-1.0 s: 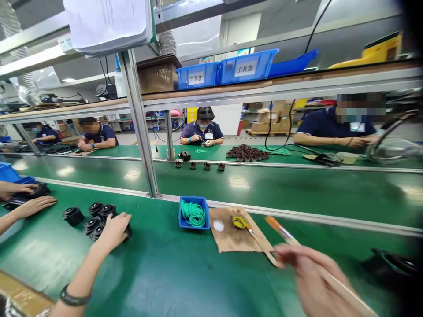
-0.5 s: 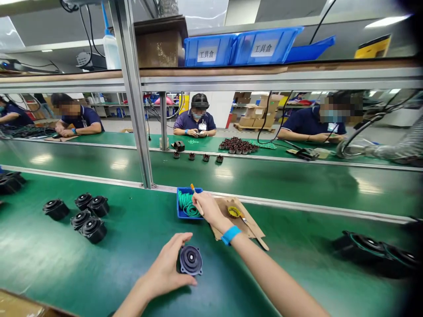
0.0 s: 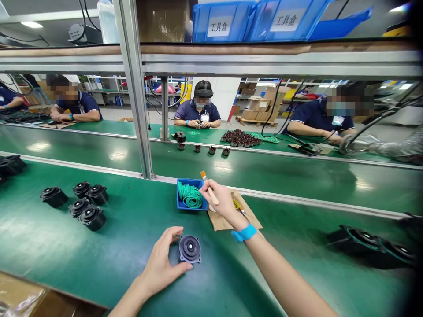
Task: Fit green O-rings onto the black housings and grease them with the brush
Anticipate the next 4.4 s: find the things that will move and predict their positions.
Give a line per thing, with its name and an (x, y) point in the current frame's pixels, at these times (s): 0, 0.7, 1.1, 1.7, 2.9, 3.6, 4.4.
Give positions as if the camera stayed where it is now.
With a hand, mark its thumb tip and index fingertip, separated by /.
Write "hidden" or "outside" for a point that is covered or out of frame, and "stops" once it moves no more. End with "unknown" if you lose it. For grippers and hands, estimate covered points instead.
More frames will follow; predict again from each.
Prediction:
black round housing: (190, 249) (190, 249) (191, 249) (190, 248) (195, 255) (197, 255) (199, 252)
wooden-handled brush with orange bristles: (210, 188) (207, 241) (215, 262) (240, 248) (218, 233) (219, 257) (222, 278)
green O-ring: hidden (190, 250) (191, 252) (191, 249) (197, 256) (201, 254) (201, 250)
left hand: (187, 264)/(184, 231) (189, 262)/(185, 245) (183, 260)/(189, 259) (191, 264)/(182, 231) (196, 275)/(190, 237) (202, 267)/(194, 234) (199, 263)/(191, 231)
right hand: (203, 191)/(204, 193) (193, 260)/(203, 251) (202, 262)/(205, 271) (231, 248)/(223, 244) (211, 233)/(210, 248) (207, 259)/(209, 270) (213, 276)/(212, 285)

